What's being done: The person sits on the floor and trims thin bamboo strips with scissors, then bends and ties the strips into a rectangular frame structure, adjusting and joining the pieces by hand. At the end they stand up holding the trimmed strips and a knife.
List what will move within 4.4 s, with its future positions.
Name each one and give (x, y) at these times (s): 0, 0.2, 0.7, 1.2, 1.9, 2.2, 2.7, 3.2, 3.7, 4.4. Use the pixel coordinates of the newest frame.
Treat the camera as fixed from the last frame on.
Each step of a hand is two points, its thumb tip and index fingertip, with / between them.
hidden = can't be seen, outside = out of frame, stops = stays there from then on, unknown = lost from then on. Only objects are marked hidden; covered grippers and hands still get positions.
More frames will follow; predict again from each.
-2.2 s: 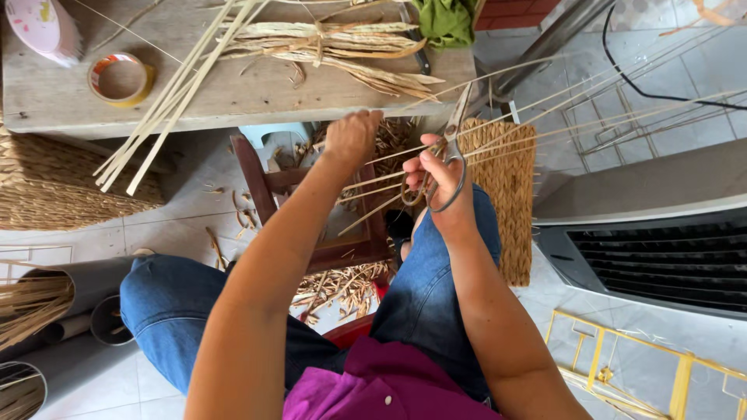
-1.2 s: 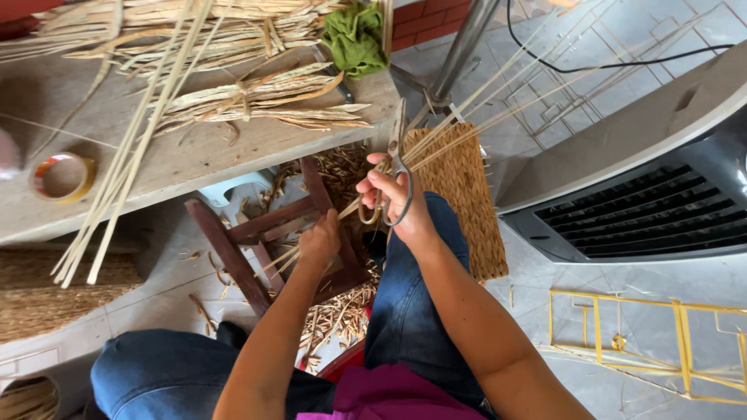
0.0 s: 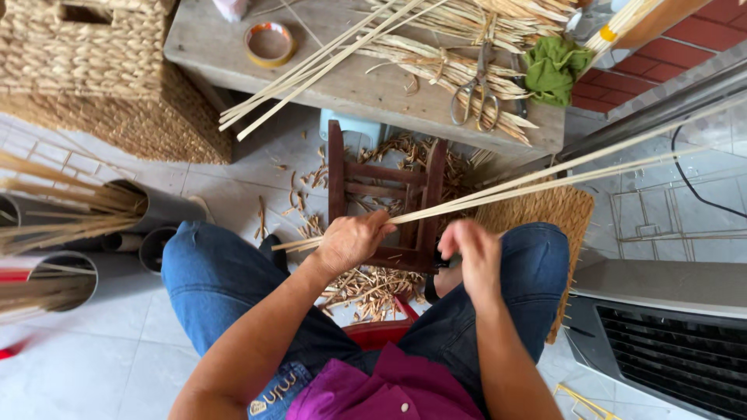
bunch of long bamboo strips: (496, 194) (486, 222) (471, 300) (449, 311) (473, 278) (509, 205) (312, 90) (403, 62) (573, 160) (599, 132)
left hand: (394, 227)/(379, 225) (384, 248)/(368, 243) (335, 303)/(310, 292) (306, 275)/(304, 264) (322, 266)/(322, 263) (332, 268)/(320, 256) (315, 241)/(300, 228) (327, 236)/(323, 239) (369, 288)/(370, 284) (386, 266)/(379, 267)
right hand: (460, 224)/(447, 238) (463, 264)/(451, 234) (487, 279)/(454, 273) (408, 301)/(377, 296) (324, 304)/(311, 274) (344, 262)/(315, 258) (262, 244)/(256, 243) (308, 210)/(307, 220) (655, 99)/(612, 114) (510, 227)/(491, 215)

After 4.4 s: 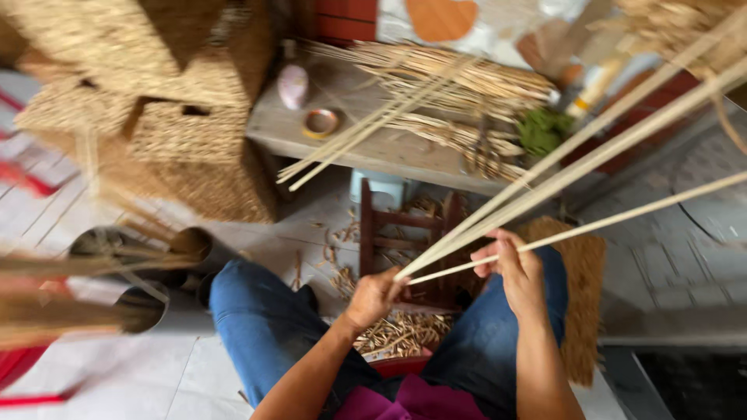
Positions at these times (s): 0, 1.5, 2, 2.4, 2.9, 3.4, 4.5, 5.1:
bunch of long bamboo strips: (560, 169) (471, 28) (381, 37) (435, 63) (427, 80) (524, 129) (504, 142) (479, 139)
single long bamboo strip: (578, 231) (670, 237) (624, 237) (623, 241) (627, 238) (672, 268) (616, 239) (595, 227)
left hand: (407, 280)/(401, 283) (469, 47)/(463, 50) (409, 84)/(415, 85) (455, 85)/(460, 86) (438, 120)/(442, 118) (422, 160)/(433, 148) (403, 129)/(411, 123) (390, 137)/(399, 114)
right hand: (504, 243)/(490, 236) (572, 232)/(553, 230) (564, 231)/(546, 229) (564, 234)/(547, 232) (569, 229)/(552, 227) (559, 245)/(540, 240) (539, 226)/(521, 221) (539, 219)/(519, 216)

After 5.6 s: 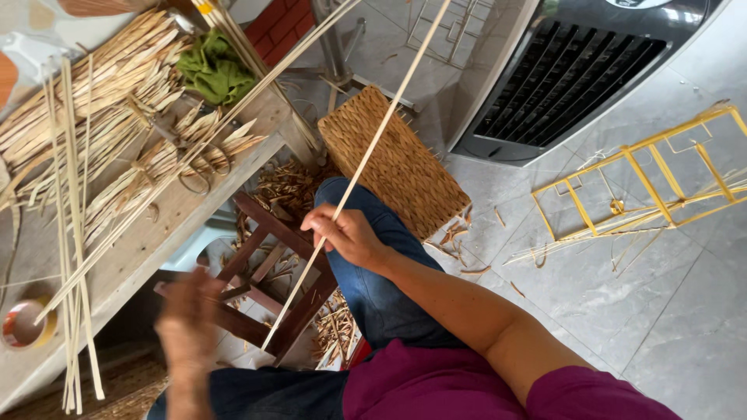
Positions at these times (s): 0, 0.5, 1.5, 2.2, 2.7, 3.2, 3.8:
single long bamboo strip: (356, 175) (267, 180) outside outside outside outside outside
box-shaped wire frame: (449, 29) (449, 29) (449, 29) (449, 29) outside outside outside
left hand: (217, 285)/(203, 267) (296, 358)/(299, 346) (176, 102)/(189, 96) (241, 28)/(256, 37) unknown
right hand: (317, 219)/(308, 227) (354, 265)/(340, 260) (239, 170)/(242, 176) outside outside outside outside

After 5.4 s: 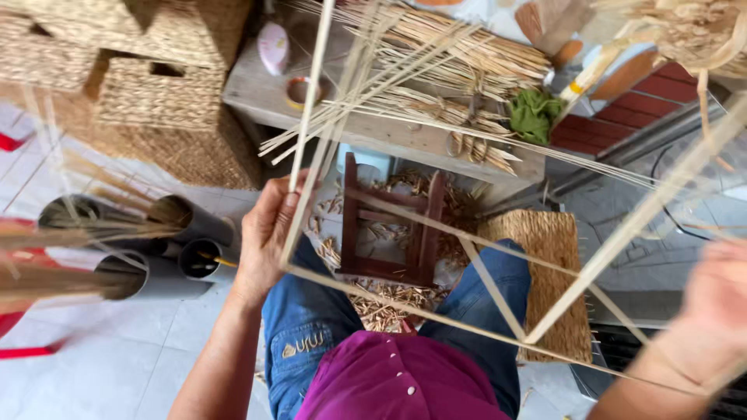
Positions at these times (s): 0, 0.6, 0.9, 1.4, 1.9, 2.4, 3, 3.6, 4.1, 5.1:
single long bamboo strip: (313, 87) (202, 213) (256, 246) (456, 406) (446, 323) (498, 194) (494, 333) (506, 346) (505, 344) (525, 341)
box-shaped wire frame: (490, 210) (348, 242) (343, 254) (330, 357) outside (409, 239) (437, 260) (436, 260) (441, 254) (424, 278)
left hand: (296, 194)/(307, 193) (184, 307)/(200, 297) (213, 330)/(224, 318) (363, 413)/(380, 403) outside (363, 359)/(378, 346) (354, 331)/(361, 302) (350, 318)/(366, 316) (351, 319)/(369, 321) (344, 322)/(364, 323)
right hand: outside (469, 261)/(458, 258) (446, 286)/(451, 264) outside (468, 297)/(466, 287) (531, 240)/(548, 210) (504, 340)/(504, 327) (525, 340)/(524, 328) (522, 336)/(518, 324) (516, 335)/(516, 328)

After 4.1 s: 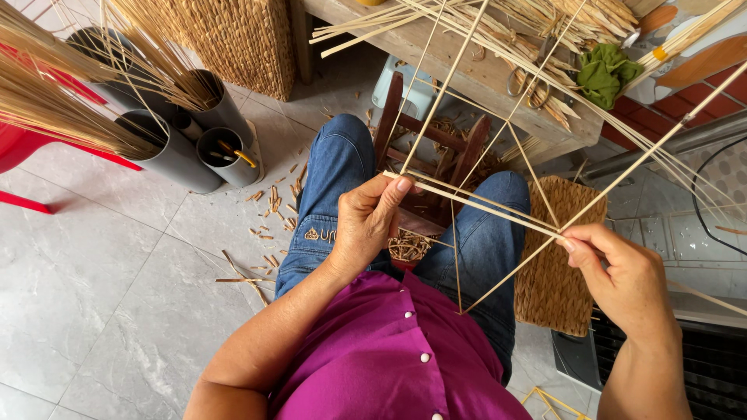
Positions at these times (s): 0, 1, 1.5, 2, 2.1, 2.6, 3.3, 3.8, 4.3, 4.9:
single long bamboo strip: (558, 237) (578, 239) (583, 240) (562, 224) (563, 223) (542, 203) (517, 205) (489, 138) (474, 176) (483, 178)
box-shaped wire frame: (514, 134) (487, 158) (486, 158) (475, 146) (475, 147) (438, 135) (396, 139) (411, 151) (403, 163) (402, 156)
left hand: (403, 182)/(417, 193) (396, 182)/(410, 196) (400, 181)/(412, 196) (388, 174)/(404, 189) (386, 174)/(402, 187) (377, 197)/(360, 162) (432, 200)/(462, 198) (296, 148)/(344, 134) (279, 178)/(327, 172) (266, 176)/(317, 164)
right hand: (568, 242)/(566, 232) (562, 241)/(563, 235) (559, 235)/(552, 229) (558, 224)/(547, 216) (558, 222)/(546, 216) (523, 198)/(512, 199) (451, 207)/(451, 204) (567, 139)/(557, 133) (555, 168)/(549, 161) (559, 171)/(549, 166)

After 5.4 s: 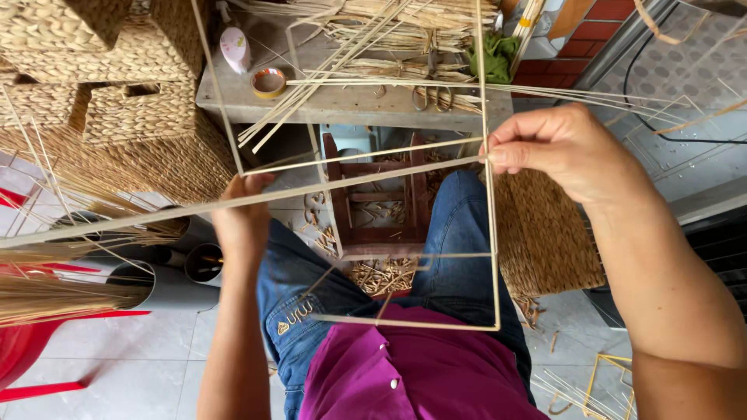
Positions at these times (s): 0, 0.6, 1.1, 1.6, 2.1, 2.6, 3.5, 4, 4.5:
single long bamboo strip: (373, 178) (328, 194) (350, 226) (382, 234) (388, 232) (386, 237) (300, 149) (404, 129) (352, 154)
box-shaped wire frame: (362, 157) (399, 166) (381, 179) (359, 186) (347, 193) (340, 197) (318, 155) (293, 133) (236, 167)
left hand: (254, 175)/(265, 181) (327, 208)/(327, 182) (342, 225)/(363, 246) (266, 258)/(295, 281) (244, 271)/(274, 293) (241, 277)/(272, 295) (275, 169)/(276, 184) (220, 179)/(236, 204) (200, 226)/(217, 233)
right hand: (499, 154)/(489, 148) (407, 195)/(404, 188) (357, 223)/(357, 221) (406, 232)/(416, 226) (505, 197)/(510, 193) (499, 201)/(505, 197) (540, 155)/(544, 153) (438, 121)/(442, 123) (433, 141)/(437, 141)

